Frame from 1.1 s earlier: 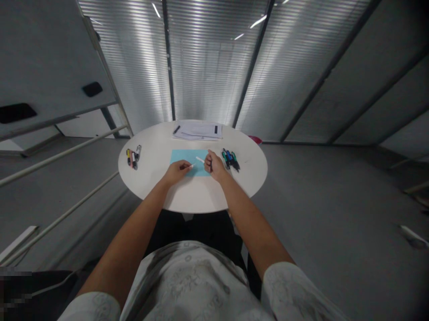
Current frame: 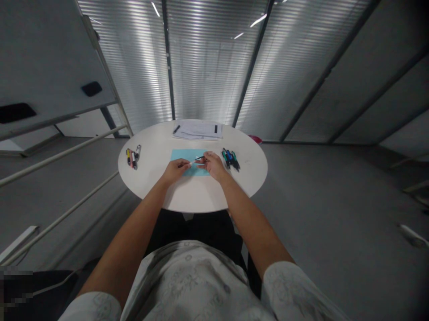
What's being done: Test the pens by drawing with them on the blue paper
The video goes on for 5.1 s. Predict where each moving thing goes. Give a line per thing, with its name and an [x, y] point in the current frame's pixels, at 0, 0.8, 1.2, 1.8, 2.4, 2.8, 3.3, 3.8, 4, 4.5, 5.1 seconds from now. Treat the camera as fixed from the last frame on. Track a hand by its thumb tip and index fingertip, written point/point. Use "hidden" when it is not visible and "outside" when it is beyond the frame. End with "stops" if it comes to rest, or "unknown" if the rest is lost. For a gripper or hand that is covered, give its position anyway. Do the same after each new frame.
white pen: [202, 164] [201, 161] [201, 162] [202, 162] [200, 161] [202, 161] [204, 156] [207, 153] [207, 153] stops
white pen grip section: [190, 164] [188, 165] [187, 163] [184, 162] stops
short dark pen refill: [198, 159] [194, 162] [192, 162] [191, 162] [191, 161] [189, 159] [186, 156] [186, 157] [186, 157] stops
left hand: [192, 165]/[190, 166] [192, 165]/[190, 165] [190, 165]/[189, 163] [191, 165]/[187, 160] [190, 164]/[187, 162] [188, 162]/[185, 160] [185, 159]/[182, 159] [184, 159]/[183, 159] stops
right hand: [203, 151]/[206, 155] [200, 153]/[195, 160] [200, 154]/[196, 161] [199, 158]/[198, 159] [197, 157]/[197, 160] [207, 151]/[205, 153] [204, 159]/[206, 159] [217, 143]/[213, 150] [218, 143]/[213, 150] [217, 143]/[212, 151] [213, 146]/[211, 152]

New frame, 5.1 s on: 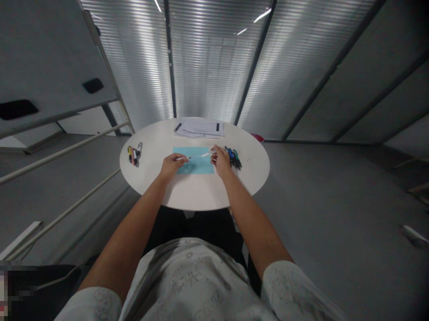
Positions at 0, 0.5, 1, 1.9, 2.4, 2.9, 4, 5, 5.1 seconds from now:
white pen: [208, 154] [204, 154] [197, 157] [196, 158] [196, 156] [196, 157] [195, 157] [198, 157] [201, 157]
left hand: [188, 159]/[186, 159] [188, 159]/[186, 159] [188, 159]/[186, 161] [188, 160]/[186, 159] [188, 159]/[186, 159] [189, 159]/[186, 160] [187, 159]/[185, 160] [194, 165]/[190, 164] [196, 168]/[192, 164]
right hand: [215, 144]/[213, 150] [210, 148]/[211, 151] [201, 155]/[203, 154] [204, 150]/[204, 157] [205, 150]/[205, 161] [203, 153]/[204, 160] [202, 153]/[205, 160] [212, 144]/[201, 152] [217, 144]/[207, 153]

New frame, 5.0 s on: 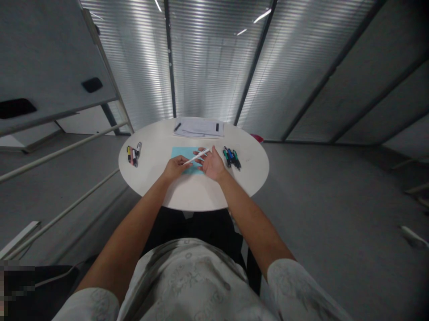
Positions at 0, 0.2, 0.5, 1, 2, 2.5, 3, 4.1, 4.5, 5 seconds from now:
white pen: [197, 157] [200, 157] [220, 154] [210, 149] [213, 157] [218, 155] [214, 155] [220, 152] [218, 154] [219, 157]
right hand: [212, 144]/[200, 152] [216, 143]/[206, 153] [236, 145]/[230, 152] [222, 142]/[209, 149] [206, 159]/[205, 164] [210, 155]/[206, 159] [207, 157]/[206, 164] [216, 153]/[217, 145] [220, 160]/[217, 154] [207, 162]/[201, 161]

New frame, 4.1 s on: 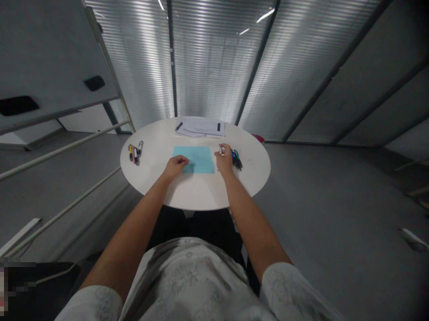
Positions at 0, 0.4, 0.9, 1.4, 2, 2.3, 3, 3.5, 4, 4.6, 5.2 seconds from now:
black and white pen: [136, 154] [136, 154] [136, 154] [136, 154] hidden hidden hidden hidden [177, 137] [197, 156] [198, 156]
left hand: [187, 163]/[188, 162] [187, 163]/[188, 163] [187, 163]/[189, 163] [165, 153]/[161, 149] [151, 157]/[145, 154] [152, 158]/[149, 155] [151, 157]/[149, 154] [153, 155]/[148, 153] [171, 136]/[170, 136] [184, 154]/[183, 156] [184, 154]/[182, 157]
right hand: [217, 153]/[218, 145] [222, 160]/[218, 154] [208, 162]/[202, 161] [205, 164]/[200, 165] [204, 164]/[199, 165] [204, 164]/[200, 165] [204, 164]/[200, 165] [204, 164]/[199, 165] [209, 153]/[207, 152] [210, 150]/[207, 153] [213, 152]/[208, 152]

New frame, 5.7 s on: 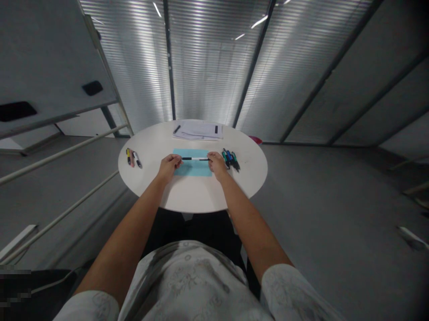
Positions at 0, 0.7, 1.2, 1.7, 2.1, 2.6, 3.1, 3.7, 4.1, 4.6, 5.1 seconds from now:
right hand: [207, 156]/[209, 155] [207, 153]/[208, 156] [207, 155]/[207, 156] [205, 154]/[207, 157] [206, 153]/[208, 158] [203, 154]/[205, 156] [202, 158]/[203, 156] [203, 156]/[202, 158] [202, 156]/[202, 159] [199, 161]/[199, 162] [203, 157]/[204, 158]

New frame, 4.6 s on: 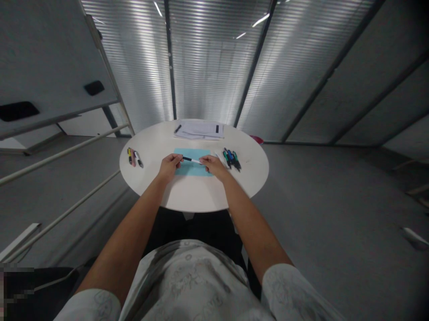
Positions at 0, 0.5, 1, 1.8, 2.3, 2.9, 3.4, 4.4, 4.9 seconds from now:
black and white pen: [194, 160] [198, 157] [197, 157] [206, 156] [212, 155] [202, 159] stops
thin black ink refill: hidden [183, 153] [182, 156] [182, 154] [183, 155] [186, 156] [191, 157] [197, 161] [197, 161]
left hand: [183, 156]/[182, 159] [180, 154]/[178, 157] [183, 157]/[182, 156] [175, 154]/[174, 155] [176, 154]/[175, 155] [179, 154]/[177, 155] [182, 155]/[181, 156] [185, 164]/[185, 157] [163, 153]/[167, 152]

